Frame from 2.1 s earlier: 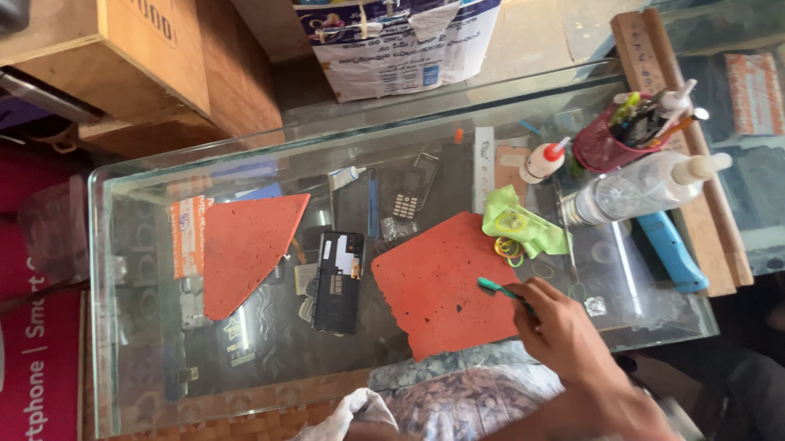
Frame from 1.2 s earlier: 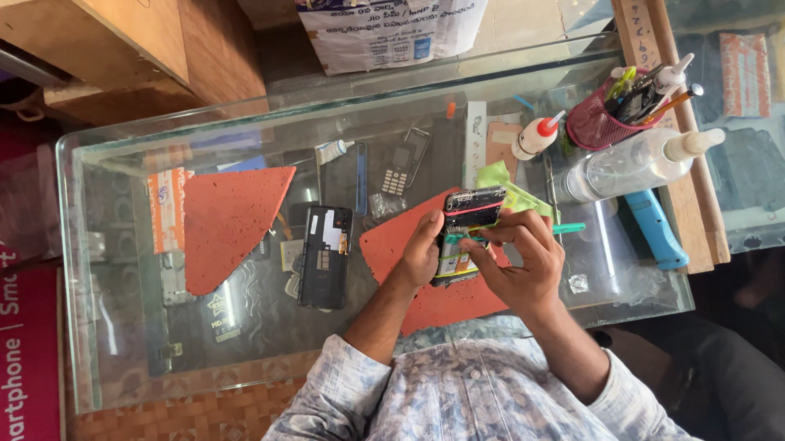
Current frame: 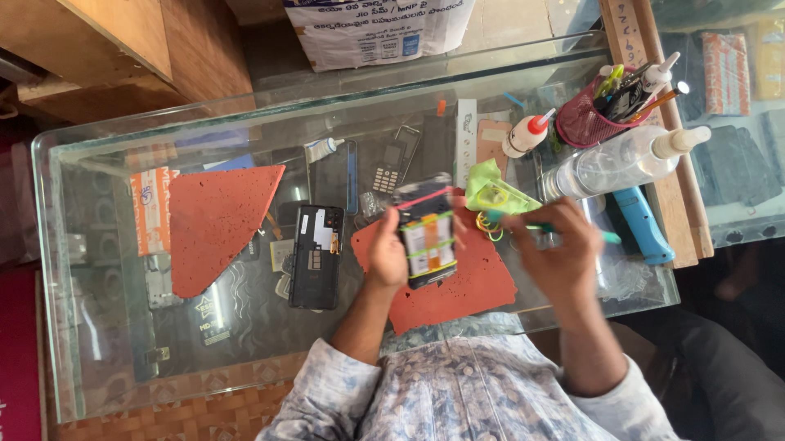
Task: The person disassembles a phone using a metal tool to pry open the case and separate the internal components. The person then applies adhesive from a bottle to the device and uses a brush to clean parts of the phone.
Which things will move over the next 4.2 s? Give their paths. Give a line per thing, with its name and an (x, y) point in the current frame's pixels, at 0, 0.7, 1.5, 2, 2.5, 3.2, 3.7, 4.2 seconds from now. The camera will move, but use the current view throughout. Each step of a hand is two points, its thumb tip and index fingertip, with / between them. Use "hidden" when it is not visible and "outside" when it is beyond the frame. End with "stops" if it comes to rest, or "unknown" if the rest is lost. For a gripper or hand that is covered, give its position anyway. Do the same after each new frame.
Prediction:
opened phone with rubber bands: (427, 233) (416, 261) (418, 264) (421, 267) (448, 302) (472, 309) stops
green toothbrush: (552, 228) (506, 262) stops
metal tweezers: hidden hidden hidden hidden hidden (684, 305) (570, 360) (570, 366)
left hand: (392, 208)/(444, 194) (362, 222)/(406, 198) (365, 226)/(412, 201) (356, 225)/(413, 194) (366, 245)/(448, 208) (389, 271)/(480, 222) (391, 295)/(480, 228) (390, 299)/(482, 229)
right hand: (499, 230)/(518, 226) (731, 151)/(727, 153) (640, 73)/(645, 68) (773, 156)/(769, 162) (465, 297)/(457, 257) (650, 296)/(672, 285) (510, 347)/(558, 329) (501, 345)/(564, 327)

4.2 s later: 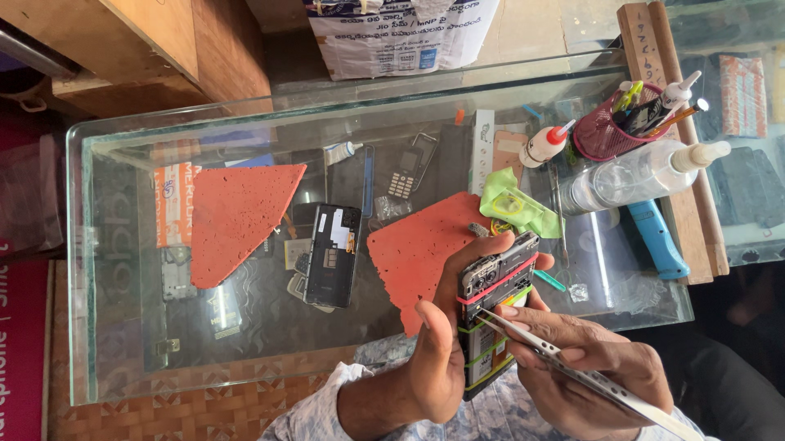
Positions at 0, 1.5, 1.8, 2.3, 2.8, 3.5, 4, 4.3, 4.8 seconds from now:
opened phone with rubber bands: (494, 314) (496, 312) (497, 316) (515, 322) stops
metal tweezers: (589, 379) (589, 375) (589, 375) (566, 378) (571, 382) (570, 381) (571, 379) stops
left hand: (415, 302)/(506, 237) (420, 303)/(507, 236) (418, 303)/(508, 236) (418, 292)/(519, 243) (421, 302)/(518, 244) (421, 311)/(518, 249) (426, 311)/(522, 251) stops
right hand: (518, 355)/(585, 339) (522, 356)/(575, 335) (518, 357)/(565, 338) (533, 380)/(573, 372) (543, 397)/(573, 378) (540, 393)/(598, 368) (546, 401)/(589, 369) (550, 406)/(589, 374) (542, 374)/(607, 363)

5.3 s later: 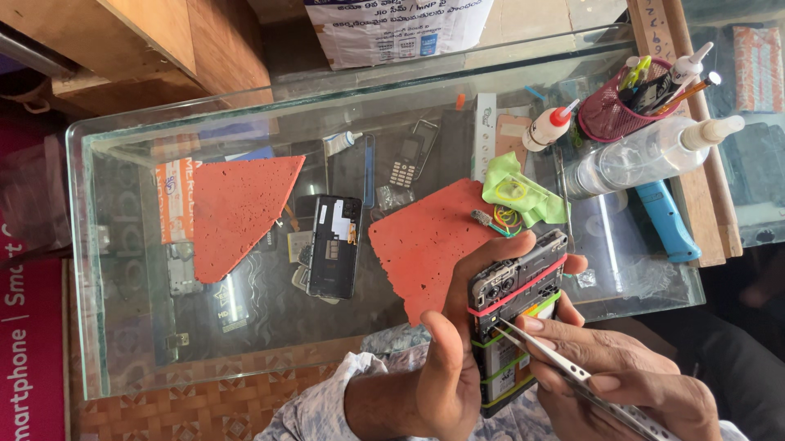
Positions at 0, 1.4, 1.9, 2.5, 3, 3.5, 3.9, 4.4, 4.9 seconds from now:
opened phone with rubber bands: (516, 318) (516, 319) (513, 317) (559, 407) (423, 264) (431, 256) (426, 257) (421, 266) (421, 266)
metal tweezers: (581, 376) (578, 378) (576, 372) (562, 309) (554, 276) (572, 249) (582, 219) (593, 227) (593, 227)
small white glue bottle with red cap: (546, 127) (546, 127) (546, 127) (546, 127) (546, 127) (546, 127) (546, 127) (535, 138) (388, 259)
black phone back cover: (335, 247) (335, 247) (335, 247) (335, 247) (335, 247) (335, 247) (335, 247) (306, 253) (291, 255)
left hand: (422, 313)/(524, 247) (421, 316)/(520, 247) (420, 314)/(519, 245) (503, 384)/(563, 334) (423, 234)/(408, 216) (435, 236)/(409, 215) (421, 238)/(404, 225) (340, 242)/(331, 236) (359, 236)/(352, 234)
right hand: (547, 374)/(612, 363) (541, 376)/(610, 369) (536, 363)/(610, 362) (654, 265)/(681, 272) (518, 269)/(523, 253) (563, 251)/(556, 227) (567, 247)/(574, 218) (535, 138)/(571, 112) (417, 257)/(428, 224)

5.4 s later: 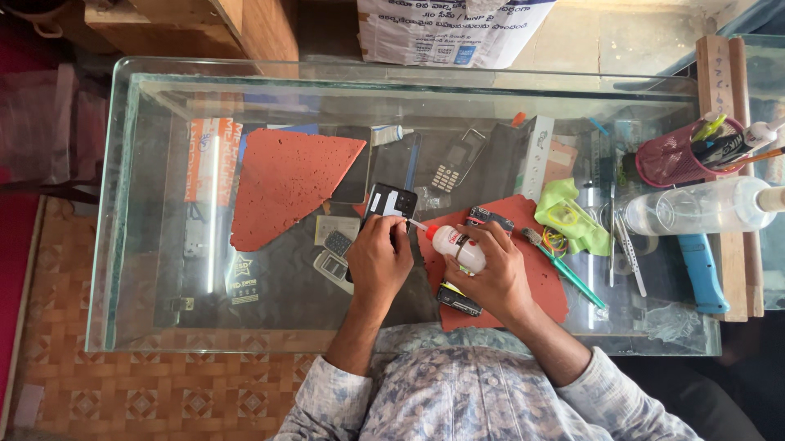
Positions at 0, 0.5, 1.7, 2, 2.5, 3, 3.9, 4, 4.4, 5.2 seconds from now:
green toothbrush: (565, 269) (565, 269) (569, 265) (552, 248) (452, 242) (437, 246) (441, 254) (447, 253) (441, 250) (554, 243)
small white glue bottle with red cap: (457, 246) (453, 246) (619, 171) stops
black phone back cover: (384, 220) (383, 220) (409, 218) (398, 224) (394, 225) (396, 224) (400, 228) (401, 228) (398, 229) (399, 253)
left hand: (402, 222)/(400, 220) (402, 223)/(400, 223) (406, 223)/(403, 223) (404, 222)/(400, 223) (402, 222)/(399, 223) (405, 224)/(401, 228) (403, 223)/(401, 227) (403, 223)/(402, 225) (401, 224)/(400, 226) (384, 233)/(373, 221)
right hand: (449, 259)/(461, 228) (447, 258)/(457, 228) (567, 277)/(578, 262) (543, 267)/(551, 244) (453, 253)/(451, 242) (437, 256)/(439, 244) (442, 261)/(452, 253) (441, 262)/(447, 250) (442, 263)/(449, 249) (544, 252)/(550, 239)

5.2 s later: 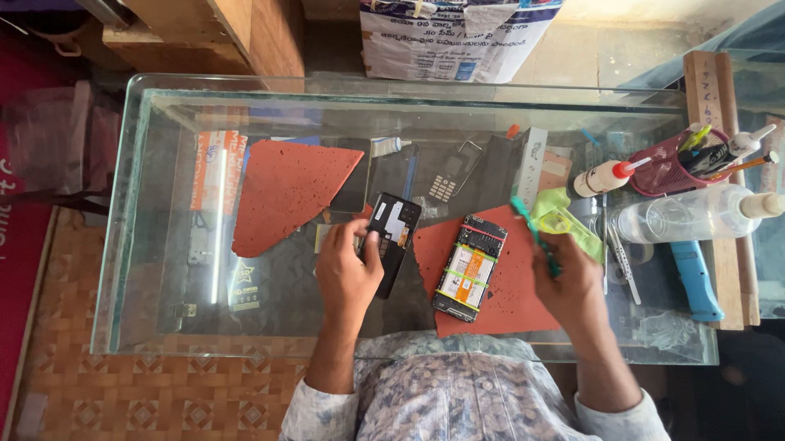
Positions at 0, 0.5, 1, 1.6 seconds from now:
black phone back cover: (386, 245) (393, 250) (391, 255) (401, 253)
left hand: (379, 234)/(368, 222) (381, 244)/(364, 234) (371, 247)/(355, 237) (396, 232)/(380, 231)
right hand: (534, 252)/(539, 239) (542, 260)/(549, 251) (550, 256)/(558, 246) (547, 258)/(553, 246)

